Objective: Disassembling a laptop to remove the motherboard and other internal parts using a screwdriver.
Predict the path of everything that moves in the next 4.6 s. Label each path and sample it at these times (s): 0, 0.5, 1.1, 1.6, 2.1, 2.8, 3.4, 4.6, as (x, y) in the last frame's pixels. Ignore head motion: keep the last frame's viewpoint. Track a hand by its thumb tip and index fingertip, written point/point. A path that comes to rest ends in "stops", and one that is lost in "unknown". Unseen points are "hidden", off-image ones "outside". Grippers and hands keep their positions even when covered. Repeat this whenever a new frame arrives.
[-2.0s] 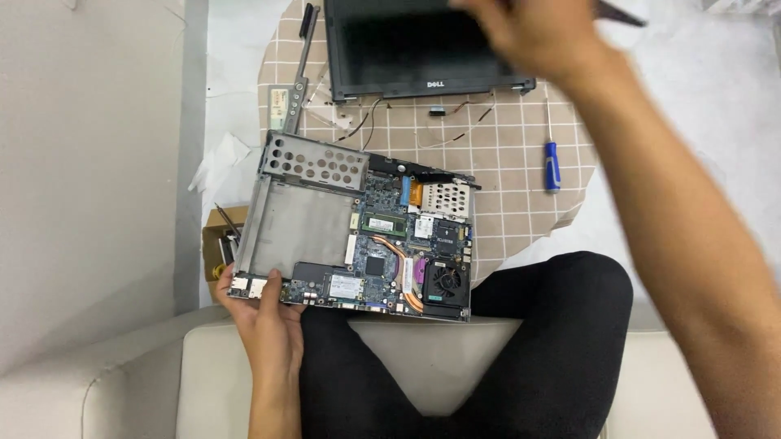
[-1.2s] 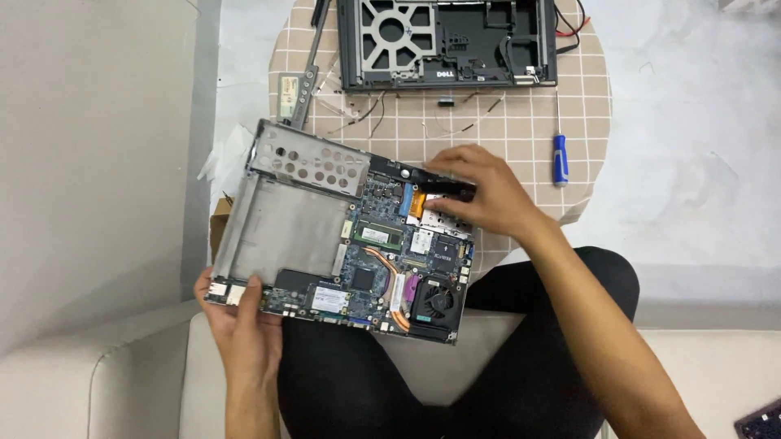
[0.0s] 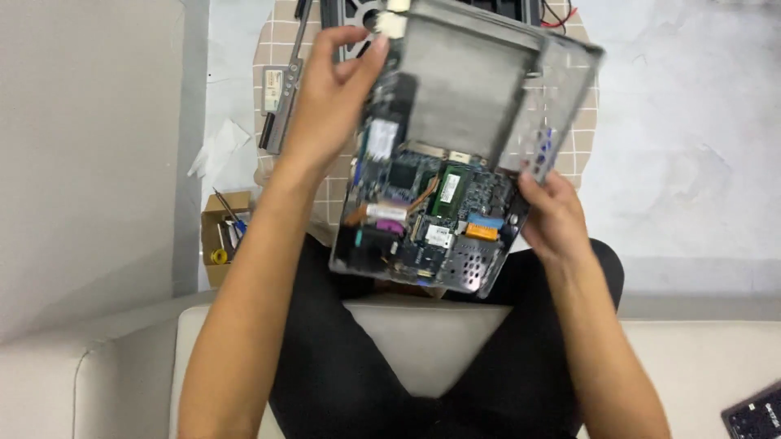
laptop chassis with motherboard: (458, 152) (484, 234) (467, 230) (467, 225) (464, 211) (464, 187) (464, 189) (464, 196)
small black speaker module: (516, 213) (477, 299) (450, 287) (447, 280) (448, 271) (456, 248) (452, 253) (448, 253)
blue-handled screwdriver: (545, 144) (545, 144) (545, 144) (545, 144) (545, 144) (545, 144) (562, 132) (577, 154)
left hand: (380, 50)/(367, 31) (393, 288)/(352, 246) (370, 264)/(355, 237) (364, 252)/(351, 222) (372, 247)/(352, 219) (361, 141)/(361, 120) (372, 122)/(370, 108) (417, 226)/(421, 217)
right hand: (521, 180)/(515, 169) (497, 281)/(503, 261) (472, 280)/(481, 260) (469, 275)/(471, 266) (491, 302)/(487, 293) (583, 146)/(585, 148) (570, 147)/(582, 144) (454, 232)/(453, 226)

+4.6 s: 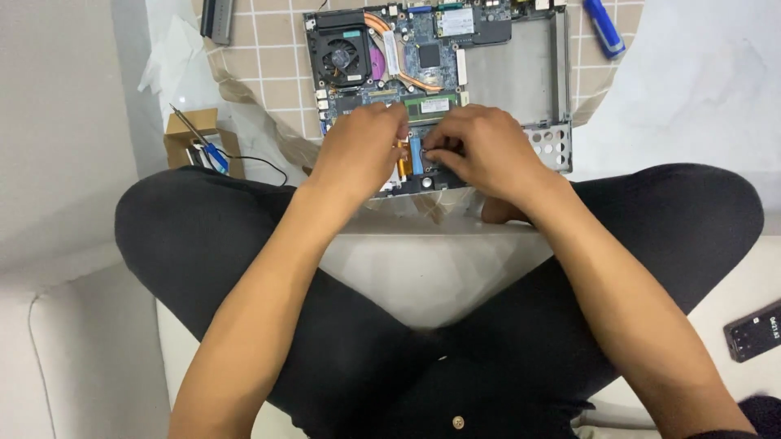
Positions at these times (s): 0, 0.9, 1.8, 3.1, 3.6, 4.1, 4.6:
small black speaker module: (432, 183) (432, 183) (432, 183) (454, 126) hidden hidden hidden
blue-handled screwdriver: (599, 18) (599, 18) (599, 18) (599, 18) (599, 18) (577, 45) (578, 54)
left hand: (392, 153)/(397, 141) (395, 153)/(395, 138) (393, 153)/(396, 141) (422, 116)/(424, 111) outside (324, 72)/(319, 33) (328, 100)/(322, 77)
right hand: (437, 158)/(435, 151) (425, 148)/(433, 148) (427, 173)/(428, 166) (480, 75)/(483, 58) outside (596, 44)/(590, 28) (581, 49)/(593, 51)

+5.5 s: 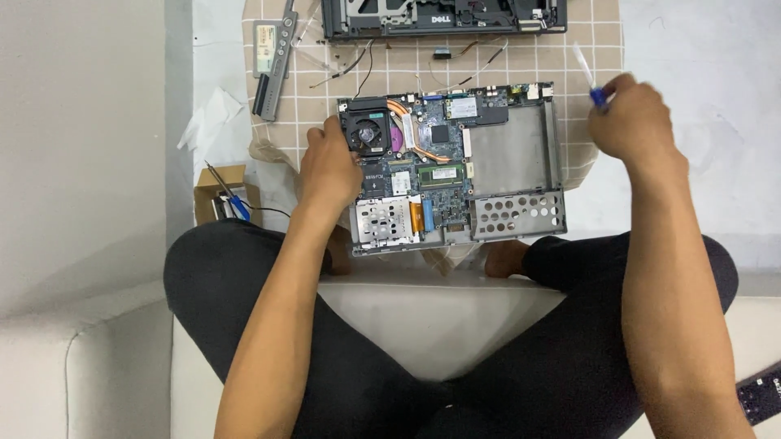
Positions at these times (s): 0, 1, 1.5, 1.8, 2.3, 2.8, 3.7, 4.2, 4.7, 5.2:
blue-handled screwdriver: (596, 91) (440, 56) (437, 64) (437, 68) (418, 66) (432, 66) (424, 86) (421, 75) (428, 72) (423, 93)
left hand: (346, 161)/(338, 125) (426, 100)/(434, 95) (425, 105)/(434, 104) (423, 111)/(430, 110) (434, 99)/(425, 87) (439, 110)/(430, 68) (430, 116)/(447, 46) (430, 115)/(427, 58) (441, 111)/(429, 61) (442, 128)/(445, 73)
right hand: (602, 114)/(609, 98) (412, 74)/(437, 47) (411, 83)/(435, 54) (415, 62)/(451, 58) (405, 79)/(435, 43) (422, 71)/(450, 54) (450, 105)/(417, 81) (417, 90)/(439, 54) (428, 69)/(439, 67) (442, 106)/(420, 90)

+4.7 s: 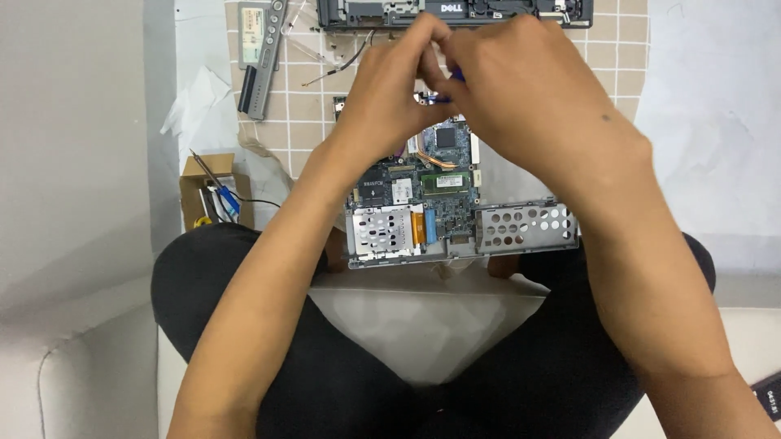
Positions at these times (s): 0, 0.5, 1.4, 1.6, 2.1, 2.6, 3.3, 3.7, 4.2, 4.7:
blue-handled screwdriver: (455, 76) (448, 100) (412, 69) (413, 69) (414, 72) (418, 71) (423, 68) (419, 92) (405, 82) (402, 92)
left hand: (460, 114)/(452, 58) (459, 133)/(468, 72) (409, 102)/(415, 87) (409, 102)/(414, 92) (411, 105)/(409, 61) (401, 112)/(419, 31) (421, 112)/(429, 32) (416, 115)/(428, 54) (417, 109)/(404, 41) (416, 111)/(395, 58)
right hand: (452, 68)/(465, 67) (466, 112)/(441, 93) (409, 76)/(396, 57) (407, 78)/(398, 59) (384, 71)/(409, 53) (403, 77)/(410, 68) (453, 87)/(410, 104) (445, 85)/(408, 83) (409, 93)/(395, 51) (396, 67)/(404, 62)

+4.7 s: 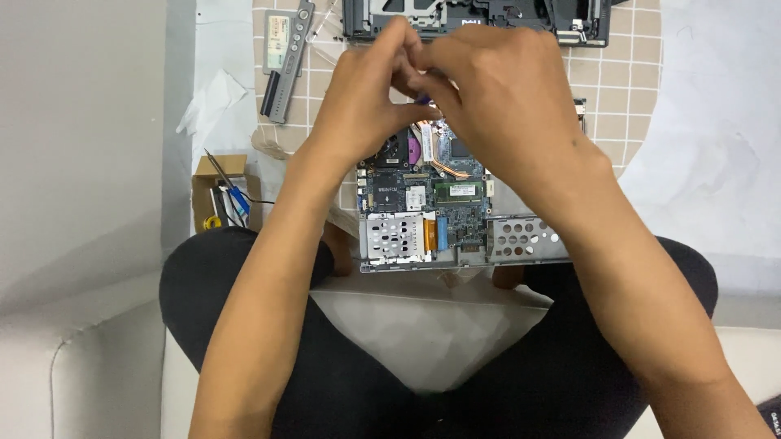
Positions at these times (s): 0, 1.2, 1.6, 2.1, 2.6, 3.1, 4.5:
blue-handled screwdriver: (423, 96) (432, 99) (421, 102) (402, 42) (428, 97) (441, 118) hidden
left hand: (435, 116)/(419, 64) (433, 128)/(434, 53) (430, 133)/(439, 72) (428, 69)/(422, 58) (437, 117)/(430, 127) (437, 140)/(442, 129) (434, 179)/(428, 161)
right hand: (422, 72)/(429, 67) (445, 116)/(414, 84) (442, 111)/(405, 78) (438, 132)/(434, 122) (455, 97)/(447, 95) (442, 125)/(424, 88) (433, 158)/(426, 147)

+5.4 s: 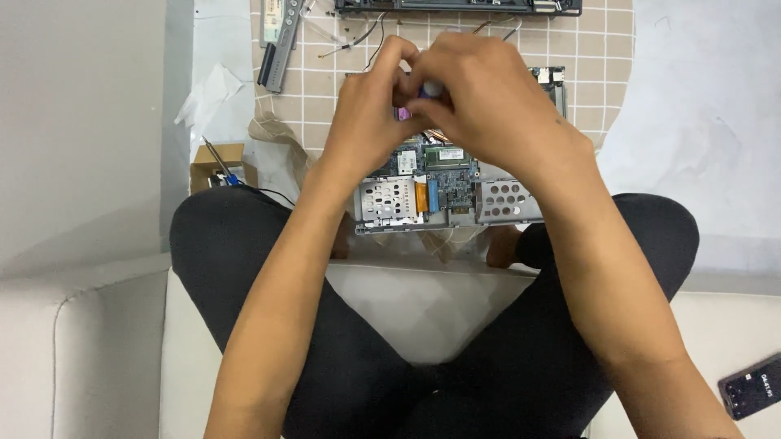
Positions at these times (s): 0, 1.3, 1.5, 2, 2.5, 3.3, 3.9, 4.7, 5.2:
blue-handled screwdriver: (428, 91) (419, 110) (437, 101) (437, 88) (413, 109) (450, 83) (460, 87) (455, 108) (438, 109)
left hand: (436, 128)/(419, 71) (422, 143)/(436, 82) (428, 131)/(425, 83) (443, 130)/(429, 74) (440, 147)/(441, 83) (440, 122)/(450, 106) (449, 118)/(460, 101) (460, 139)/(468, 83) (443, 128)/(451, 105)
right hand: (419, 107)/(422, 92) (442, 112)/(413, 93) (420, 118)/(436, 94) (424, 100)/(426, 89) (438, 114)/(407, 82) (438, 95)/(442, 75) (451, 101)/(457, 80) (453, 95)/(477, 87) (443, 112)/(466, 101)

